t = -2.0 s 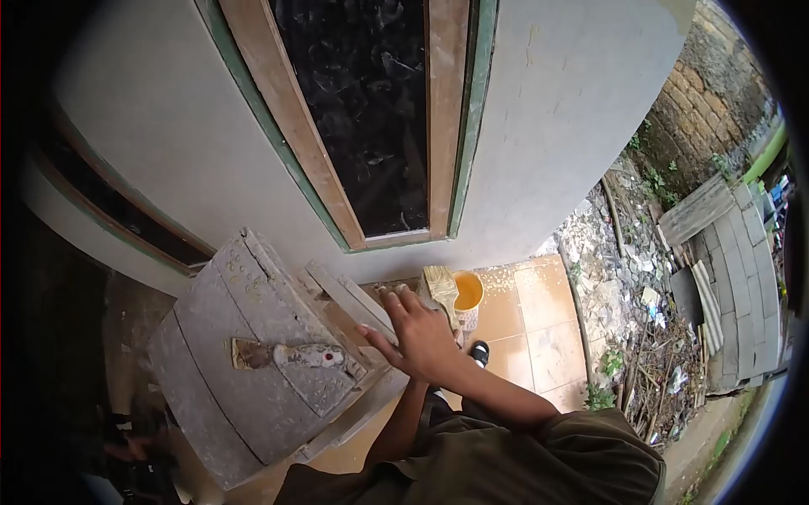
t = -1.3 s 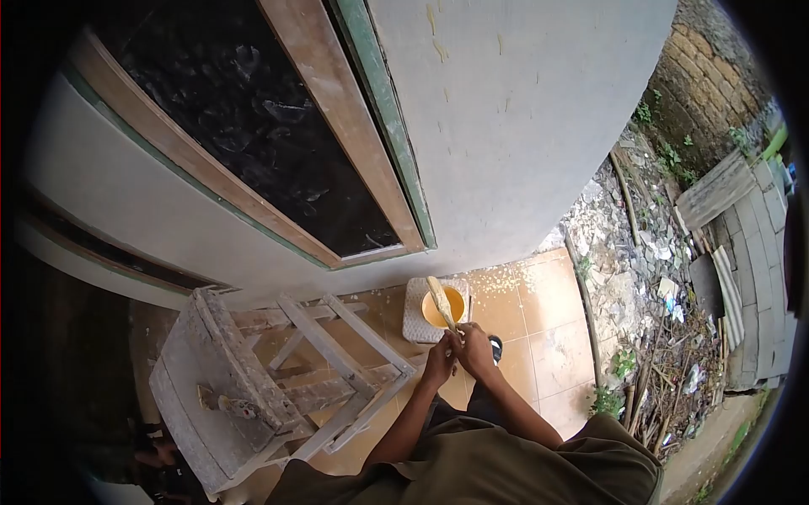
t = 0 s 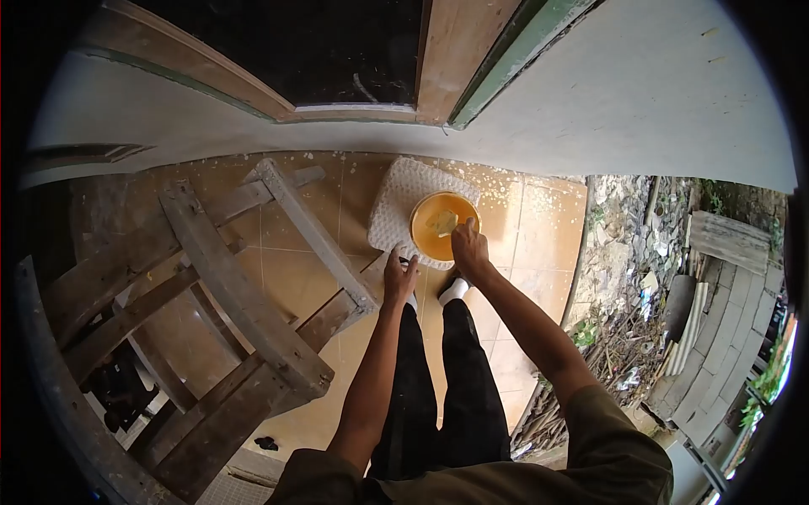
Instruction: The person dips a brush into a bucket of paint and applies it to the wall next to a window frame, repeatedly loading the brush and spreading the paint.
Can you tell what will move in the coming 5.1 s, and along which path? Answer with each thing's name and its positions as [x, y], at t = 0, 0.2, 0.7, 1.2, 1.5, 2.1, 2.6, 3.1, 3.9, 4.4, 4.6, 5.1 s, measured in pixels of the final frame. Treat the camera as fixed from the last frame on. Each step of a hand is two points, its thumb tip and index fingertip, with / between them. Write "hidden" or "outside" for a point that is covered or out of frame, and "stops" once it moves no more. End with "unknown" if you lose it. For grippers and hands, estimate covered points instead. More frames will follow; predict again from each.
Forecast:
wide paintbrush: [451, 226] [448, 223] [448, 228] [465, 249] [466, 251] [465, 256] [491, 278] [472, 270] [742, 317] hidden hidden hidden
left hand: [417, 256]/[405, 247] [410, 247]/[395, 237] [413, 239]/[402, 233] [410, 245]/[406, 236] [411, 244]/[410, 236] [419, 250]/[410, 240] [401, 266]/[399, 240] [371, 275]/[377, 235] [467, 216]/[479, 153] unknown
right hand: [458, 237]/[461, 237] [456, 234]/[457, 232] [456, 238]/[458, 238] [470, 267]/[478, 265] [476, 270]/[482, 266] [474, 275]/[481, 272] [500, 287]/[509, 289] [482, 281]/[493, 277] [738, 337]/[739, 332] unknown

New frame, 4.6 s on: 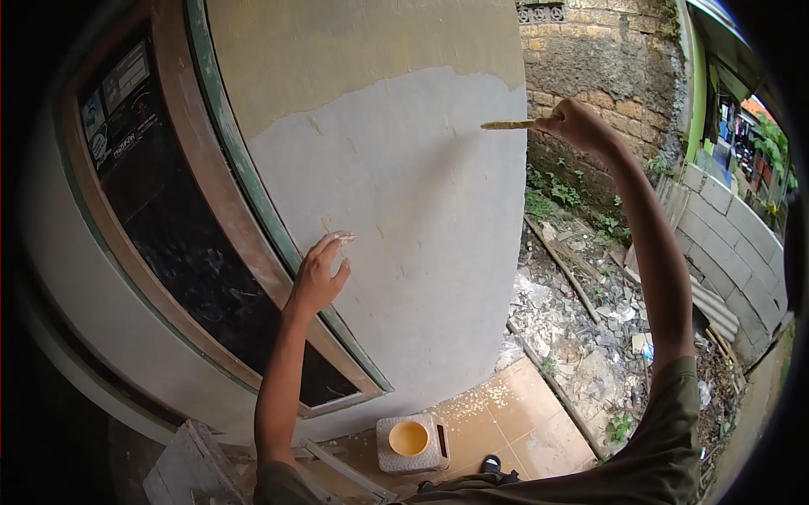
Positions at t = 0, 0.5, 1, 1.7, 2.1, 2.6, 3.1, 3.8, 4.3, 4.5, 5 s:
wide paintbrush: [518, 125] [361, 107] [256, 154] [261, 175] [250, 175] [274, 207] [274, 163] [289, 168] [261, 164] [277, 193] [262, 185]
left hand: [345, 260]/[348, 238] [244, 217]/[246, 194] [220, 173]/[218, 147] stops
right hand: [535, 122]/[559, 136] [391, 103]/[406, 109] [277, 168]/[294, 178] [280, 207]/[288, 206] [263, 202]/[279, 203] [286, 233]/[301, 230] [288, 193]/[301, 192] [306, 198]/[319, 200] [277, 191]/[289, 187] [295, 226]/[304, 221] [276, 214]/[289, 212]

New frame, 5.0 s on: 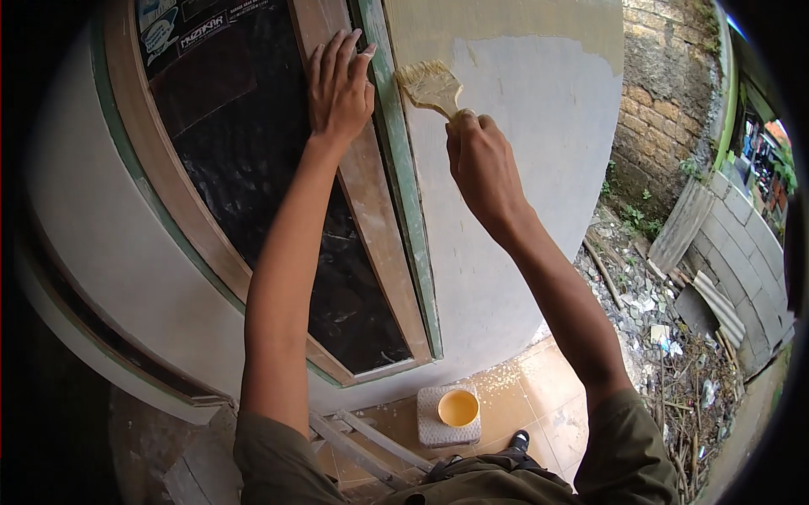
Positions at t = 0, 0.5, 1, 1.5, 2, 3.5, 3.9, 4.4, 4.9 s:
wide paintbrush: [437, 93] [442, 100] [448, 133] [446, 152] [448, 168] [459, 411] [467, 413] [465, 407] [502, 249]
right hand: [455, 129]/[463, 131] [461, 139]/[468, 138] [467, 169]/[476, 169] [464, 188]/[472, 183] [468, 207]/[474, 200] [466, 414]/[467, 412] [472, 413]/[475, 420] [475, 412]/[479, 419] [520, 278]/[521, 274]

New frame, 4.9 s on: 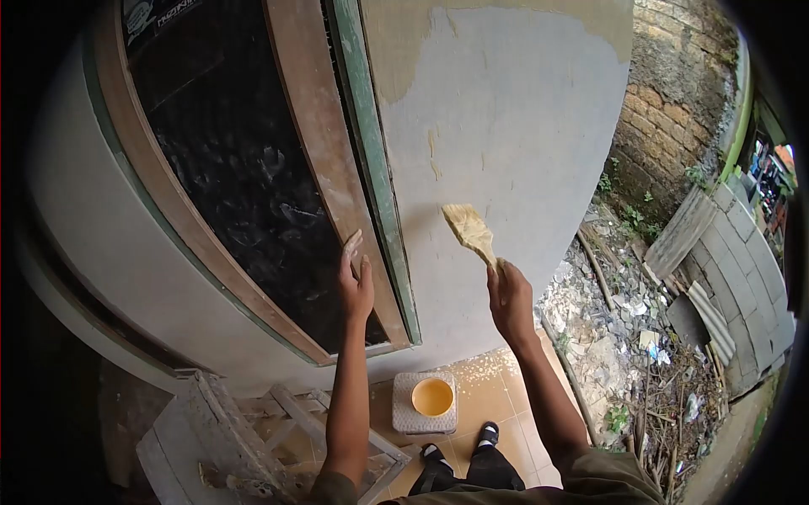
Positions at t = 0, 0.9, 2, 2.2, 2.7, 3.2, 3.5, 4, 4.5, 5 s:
wide paintbrush: [475, 236] outside [417, 75] [414, 25] [412, 88] [406, 43] [416, 124] [416, 137] [411, 117] outside
left hand: [363, 258]/[359, 235] [333, 60]/[335, 23] unknown
right hand: [492, 270]/[495, 266] [406, 12]/[422, 18] [428, 121]/[438, 113] [427, 72]/[440, 71] [424, 139]/[434, 131] [421, 93]/[431, 82] [429, 175]/[440, 161] [428, 187]/[440, 174] [422, 167]/[435, 155] [430, 15]/[443, 17]

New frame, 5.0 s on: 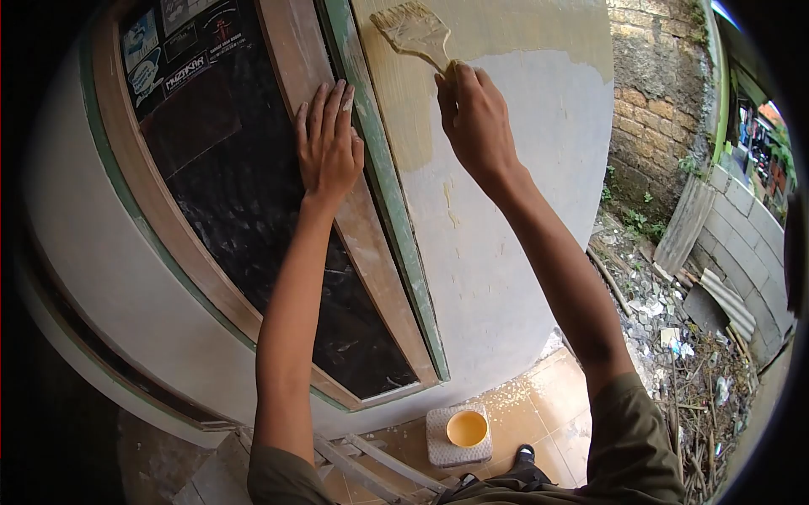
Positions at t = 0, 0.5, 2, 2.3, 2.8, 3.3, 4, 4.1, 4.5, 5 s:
wide paintbrush: [421, 38] [431, 119] [480, 421] [472, 427] [466, 431] [473, 431] [463, 425] [463, 426] [463, 426] [477, 429]
left hand: [350, 127]/[349, 88] [349, 127]/[348, 88] [446, 428]/[444, 429] [453, 451]/[443, 450] [449, 444]/[449, 446] [451, 446]/[451, 444] [448, 437]/[444, 436] stops
right hand: [441, 81]/[452, 80] [451, 166]/[460, 155] [488, 430]/[494, 429] [479, 434]/[480, 432] [473, 434]/[475, 434] [480, 432]/[479, 439] [473, 427]/[469, 431] [473, 428]/[468, 432] [474, 431]/[469, 434] [485, 436]/[482, 444]

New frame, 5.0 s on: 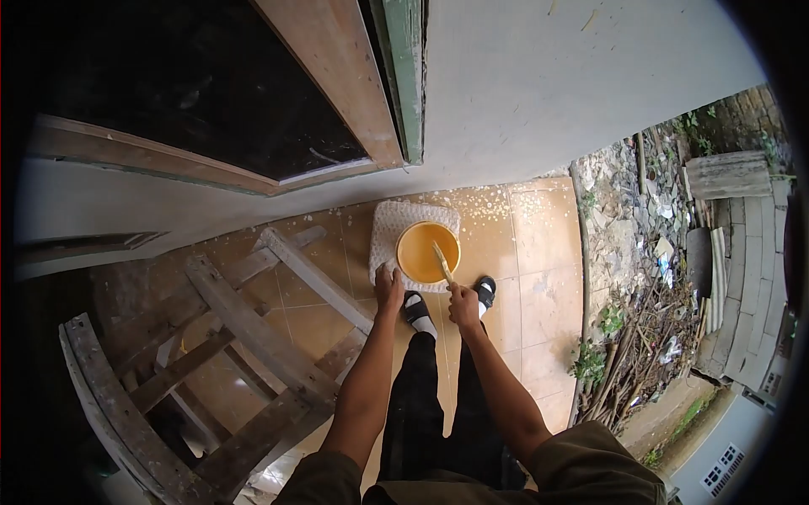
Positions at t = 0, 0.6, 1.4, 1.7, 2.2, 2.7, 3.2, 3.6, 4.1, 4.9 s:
wide paintbrush: [444, 264] [738, 139] hidden hidden hidden hidden hidden hidden hidden hidden
left hand: [396, 267]/[386, 262] [291, 23]/outside unknown
right hand: [452, 282]/[445, 291] [744, 217]/[718, 220] unknown

